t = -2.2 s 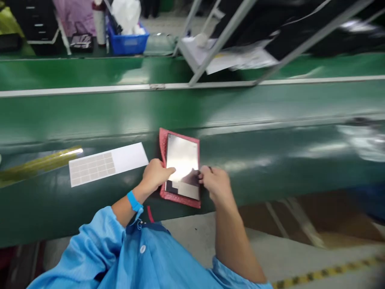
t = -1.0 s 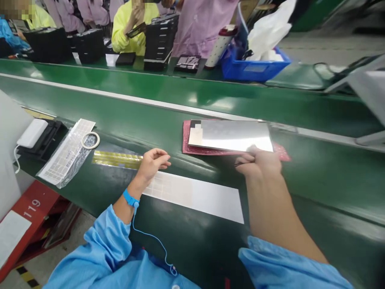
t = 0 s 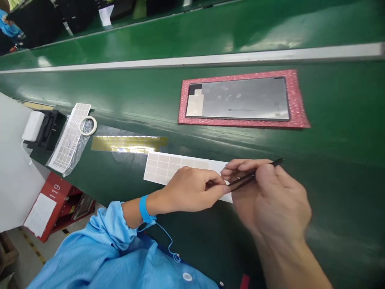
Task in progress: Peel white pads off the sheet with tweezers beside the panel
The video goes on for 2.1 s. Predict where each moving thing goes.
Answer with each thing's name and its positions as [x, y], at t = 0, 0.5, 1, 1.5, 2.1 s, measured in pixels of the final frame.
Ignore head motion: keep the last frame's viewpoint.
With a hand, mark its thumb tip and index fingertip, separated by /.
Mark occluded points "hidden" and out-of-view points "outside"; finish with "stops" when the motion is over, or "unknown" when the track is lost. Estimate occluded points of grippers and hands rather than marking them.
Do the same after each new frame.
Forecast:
black tweezers: [254, 174] [285, 165] [312, 164] [303, 162] [287, 160]
left hand: [229, 189]/[223, 195] [199, 162]/[201, 162] [231, 194]/[231, 173] [232, 195]/[235, 171] [233, 196]/[237, 170]
right hand: [261, 164]/[245, 172] [254, 164]/[259, 166] [281, 160]/[285, 165] [274, 162]/[280, 163] [264, 158]/[267, 160]

